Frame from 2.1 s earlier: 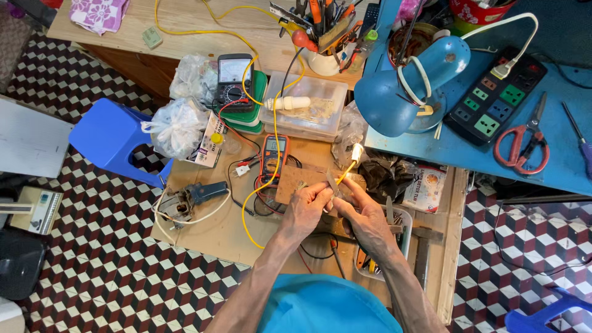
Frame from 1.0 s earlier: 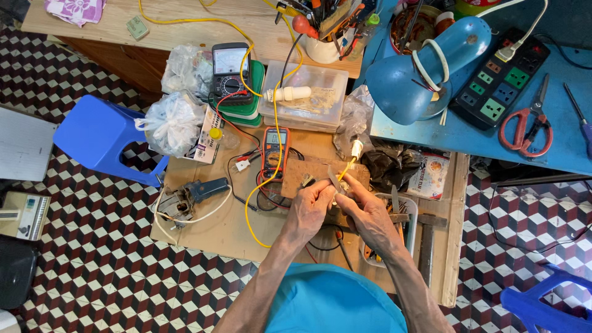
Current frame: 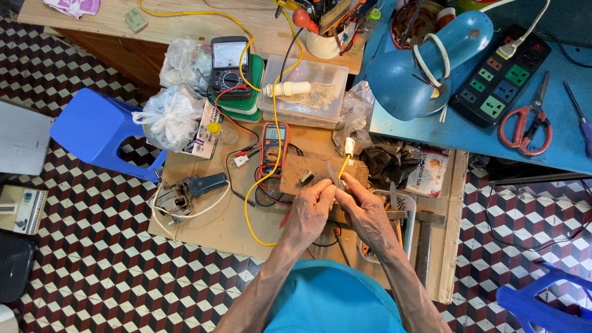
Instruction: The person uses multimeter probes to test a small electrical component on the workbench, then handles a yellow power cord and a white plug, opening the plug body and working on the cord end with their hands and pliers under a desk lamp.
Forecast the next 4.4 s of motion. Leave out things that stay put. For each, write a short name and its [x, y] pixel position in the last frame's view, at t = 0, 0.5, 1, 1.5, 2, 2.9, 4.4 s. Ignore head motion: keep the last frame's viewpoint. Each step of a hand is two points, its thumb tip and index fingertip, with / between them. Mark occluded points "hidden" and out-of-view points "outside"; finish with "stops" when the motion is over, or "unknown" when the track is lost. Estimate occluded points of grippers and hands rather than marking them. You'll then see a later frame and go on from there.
green-handled knife: [341, 188] [370, 208] [345, 199] [340, 194] [340, 192] hidden [358, 230]
left hand: [332, 184]/[331, 198] [332, 188]/[340, 179] [329, 191]/[340, 193] [329, 191]/[339, 189] [332, 191]/[343, 197] [333, 194]/[342, 206] [339, 200]/[348, 191]
right hand: [339, 194]/[341, 175] [368, 185]/[358, 173] [343, 202]/[344, 177] [339, 202]/[341, 179] [343, 199]/[342, 181] [345, 197]/[340, 185] [351, 195]/[340, 186]

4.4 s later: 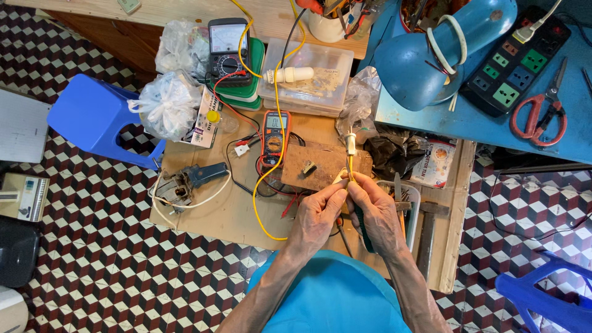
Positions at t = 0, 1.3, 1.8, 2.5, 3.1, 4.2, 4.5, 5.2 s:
yellow power cord with white plug: [351, 163] [356, 167] [349, 174] [321, 160] [345, 176] [345, 178] stops
green-handled knife: [361, 222] [364, 219] [368, 207] [356, 241] [354, 230] [335, 234] [334, 237] [330, 235]
left hand: [342, 192]/[352, 182] [345, 197]/[349, 185] [334, 193]/[335, 181] [304, 173]/[307, 169] [329, 190]/[331, 187] stops
right hand: [355, 186]/[344, 177] [362, 195]/[358, 182] [375, 185]/[357, 178] [363, 208]/[360, 200] [362, 190]/[360, 191] [342, 187]/[339, 195] [338, 190]/[338, 198] [335, 193]/[333, 199]

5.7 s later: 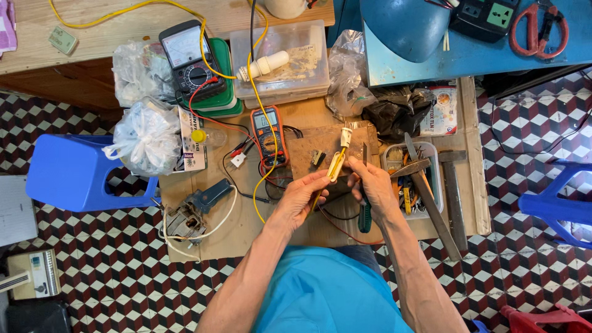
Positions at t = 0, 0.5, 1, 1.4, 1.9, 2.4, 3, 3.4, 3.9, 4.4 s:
yellow power cord with white plug: [341, 156] [353, 164] [352, 163] [351, 162] [349, 161] [356, 161] [356, 159] [355, 159] [358, 158] [360, 162]
cream plastic switch housing half: [335, 166] [343, 174] [339, 171] [338, 169] [336, 169] [342, 169] stops
left hand: [326, 178]/[331, 171] [327, 180]/[334, 173] [326, 179]/[331, 175] [327, 172]/[333, 171] [325, 171]/[331, 169] [328, 170]/[333, 169] [329, 170]/[334, 169] [331, 171]/[334, 169] [334, 174]/[334, 167] [340, 175]/[336, 168]
right hand: [355, 160]/[345, 168] [353, 162]/[354, 169] [357, 160]/[358, 169] [355, 157]/[355, 165] [353, 156]/[353, 166] [371, 158]/[362, 167] [368, 159]/[361, 161] [367, 161]/[360, 161] [365, 164]/[359, 165] [366, 158]/[360, 172]

